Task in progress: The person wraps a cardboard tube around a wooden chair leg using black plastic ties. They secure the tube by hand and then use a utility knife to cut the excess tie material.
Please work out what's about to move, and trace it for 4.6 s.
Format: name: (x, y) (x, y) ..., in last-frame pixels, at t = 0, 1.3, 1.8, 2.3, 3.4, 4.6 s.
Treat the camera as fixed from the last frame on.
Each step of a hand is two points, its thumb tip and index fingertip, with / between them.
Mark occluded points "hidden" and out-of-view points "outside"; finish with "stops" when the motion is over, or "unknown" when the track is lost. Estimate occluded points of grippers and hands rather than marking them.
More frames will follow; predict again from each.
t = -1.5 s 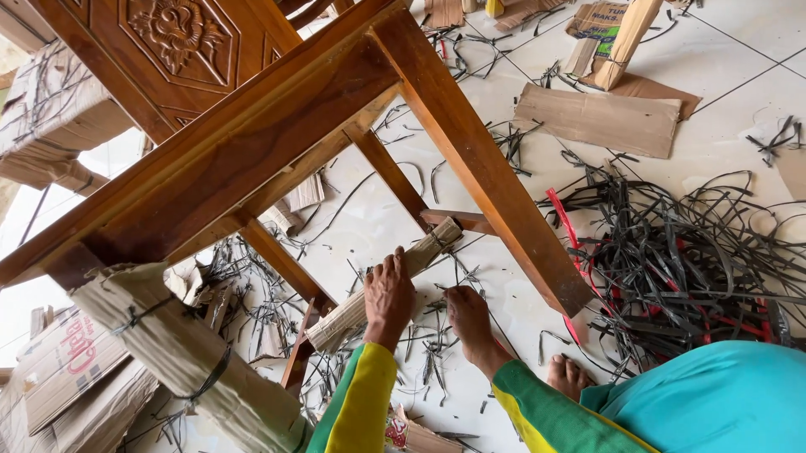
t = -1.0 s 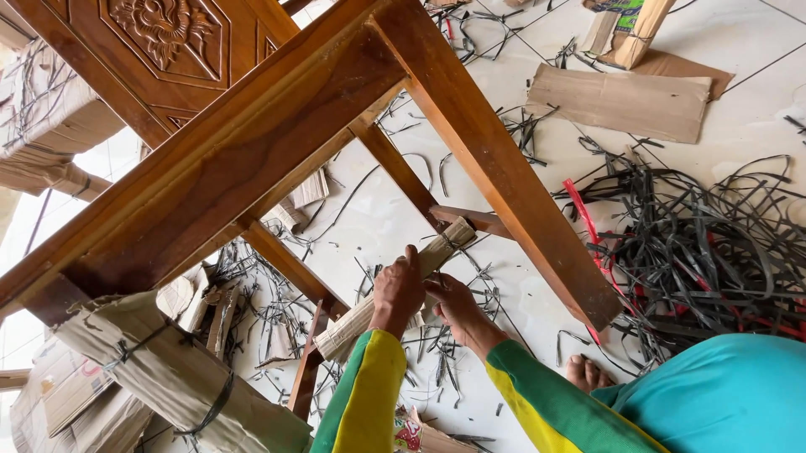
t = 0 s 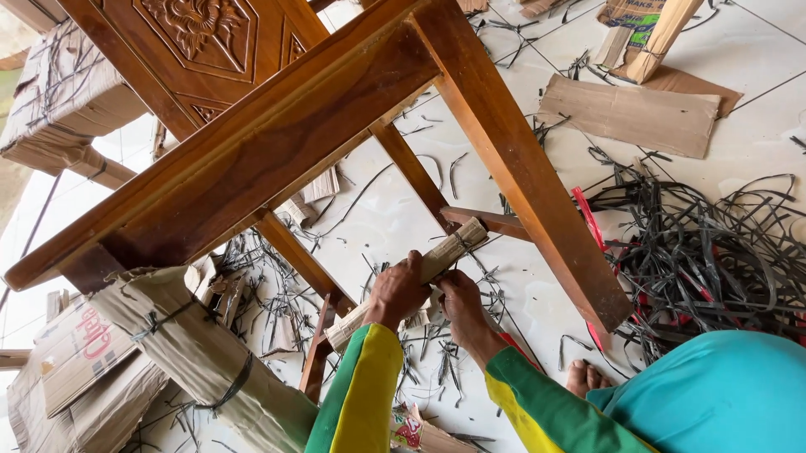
black plastic tie: (431, 282) (415, 249) (424, 248) (422, 243) (425, 238) (428, 257)
left hand: (430, 292)/(418, 267) (419, 255)/(422, 262) (425, 251)/(425, 253) (418, 250)/(426, 252) (427, 257)/(429, 261) (415, 262)/(420, 262)
right hand: (435, 279)/(437, 280) (439, 283)/(431, 279) (437, 285)/(430, 283) (436, 283)/(430, 292) (433, 241)/(433, 245) (447, 233)/(434, 228)

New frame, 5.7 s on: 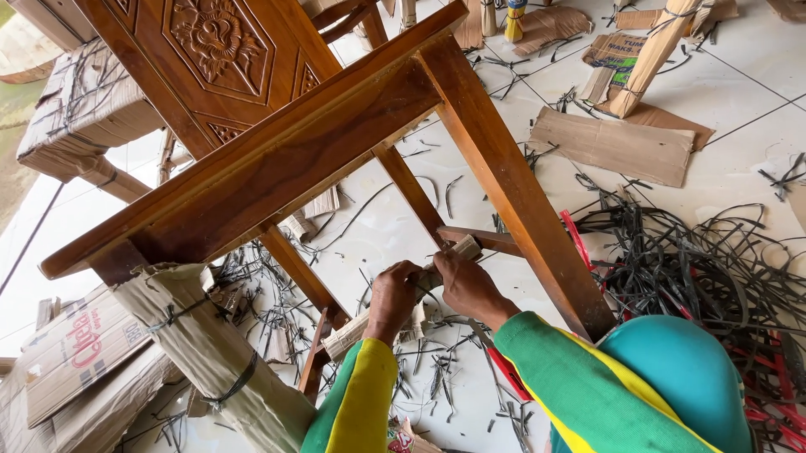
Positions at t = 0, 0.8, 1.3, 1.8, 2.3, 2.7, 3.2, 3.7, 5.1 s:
left hand: (417, 274)/(422, 274) (421, 268)/(418, 271) (418, 267)/(416, 270) (419, 267)/(419, 271) (410, 265)/(408, 273) (407, 266)/(421, 263) (425, 263)/(423, 266) (428, 261)/(420, 268) (432, 279)/(435, 271)
right hand: (450, 278)/(437, 267) (437, 278)/(429, 280) (437, 283)/(441, 273) (423, 274)/(428, 283) (429, 267)/(427, 281) (439, 272)/(434, 282) (443, 265)/(441, 270) (431, 292)/(429, 302) (439, 266)/(441, 270)

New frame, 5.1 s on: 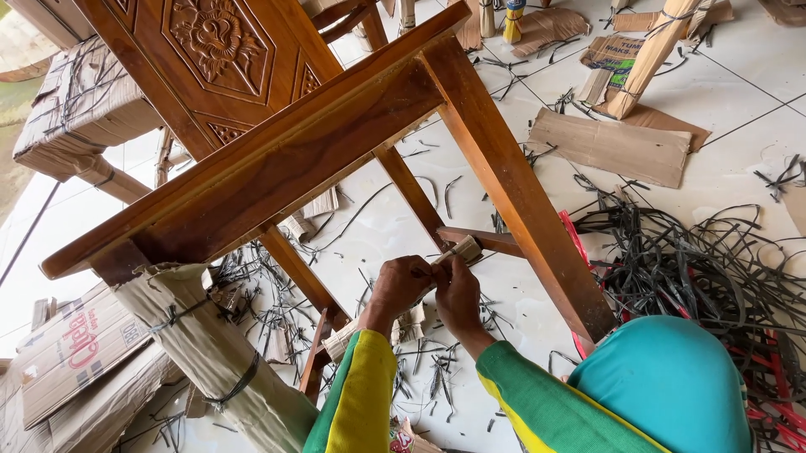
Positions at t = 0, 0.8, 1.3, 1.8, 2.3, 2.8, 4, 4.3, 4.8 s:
black plastic tie: (431, 271) (423, 271) (426, 272) (427, 274) (428, 273) (427, 271) (427, 273) (426, 278) (431, 288)
left hand: (431, 279)/(433, 271) (418, 283)/(411, 258) (420, 282)/(411, 256) (419, 280)/(410, 254) (418, 281)/(411, 253) (419, 281)/(411, 255) (424, 275)/(424, 273) (416, 270)/(415, 275) (418, 270)/(417, 274)
right hand: (438, 266)/(440, 270) (422, 279)/(423, 277) (428, 273)/(429, 271) (429, 276)/(431, 271) (430, 276)/(436, 264) (428, 273)/(428, 270) (431, 270)/(422, 275) (447, 298)/(440, 294) (452, 312)/(439, 304)

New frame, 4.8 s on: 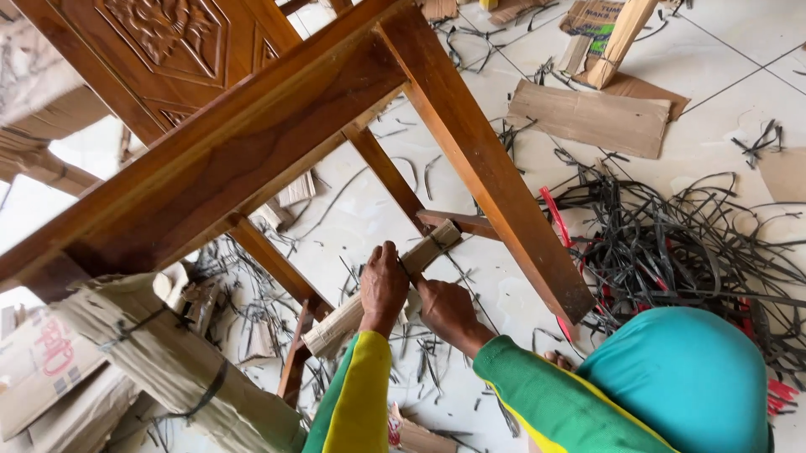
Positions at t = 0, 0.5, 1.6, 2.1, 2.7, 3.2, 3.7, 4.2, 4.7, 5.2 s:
red utility knife: hidden (489, 346) (486, 329) (463, 313) (460, 311) (458, 316) (460, 315) (438, 308) (434, 305) (430, 272)
black plastic tie: (408, 273) (403, 268) (400, 265) (400, 264) (405, 275) (406, 277) (406, 277) (405, 280) (404, 282) (406, 301)
left hand: (394, 256)/(394, 260) (397, 266)/(390, 278) (409, 282)/(399, 264) (396, 293)/(393, 271) (393, 304)/(400, 308) (369, 276)/(417, 279) (402, 269)/(412, 268) (404, 284)/(410, 284) (403, 283)/(410, 287) (404, 297)/(408, 303)
right hand: (430, 297)/(417, 289) (423, 322)/(422, 334) (493, 358)/(506, 342) (469, 341)/(470, 330) (461, 340)/(464, 330) (462, 345)/(463, 332) (464, 340)/(465, 328) (449, 331)/(451, 316) (448, 325)/(442, 307) (439, 300)/(439, 282)

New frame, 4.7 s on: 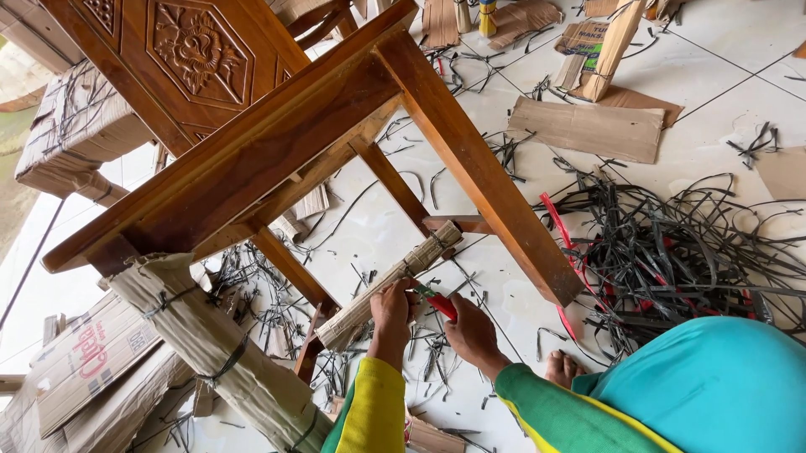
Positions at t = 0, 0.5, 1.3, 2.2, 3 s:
red utility knife: (438, 302) (434, 270) (506, 324) stops
black plastic tie: (409, 279) (411, 298) (431, 305) (367, 273) (379, 263)
left hand: (409, 281)/(415, 285) (410, 294)/(414, 300) (428, 301)/(440, 307) (395, 299)/(379, 278) (386, 276)/(387, 278)
right hand: (452, 322)/(447, 306) (443, 298)/(443, 281) (445, 294)/(438, 285) (431, 320)/(428, 324) (398, 294)/(396, 290)

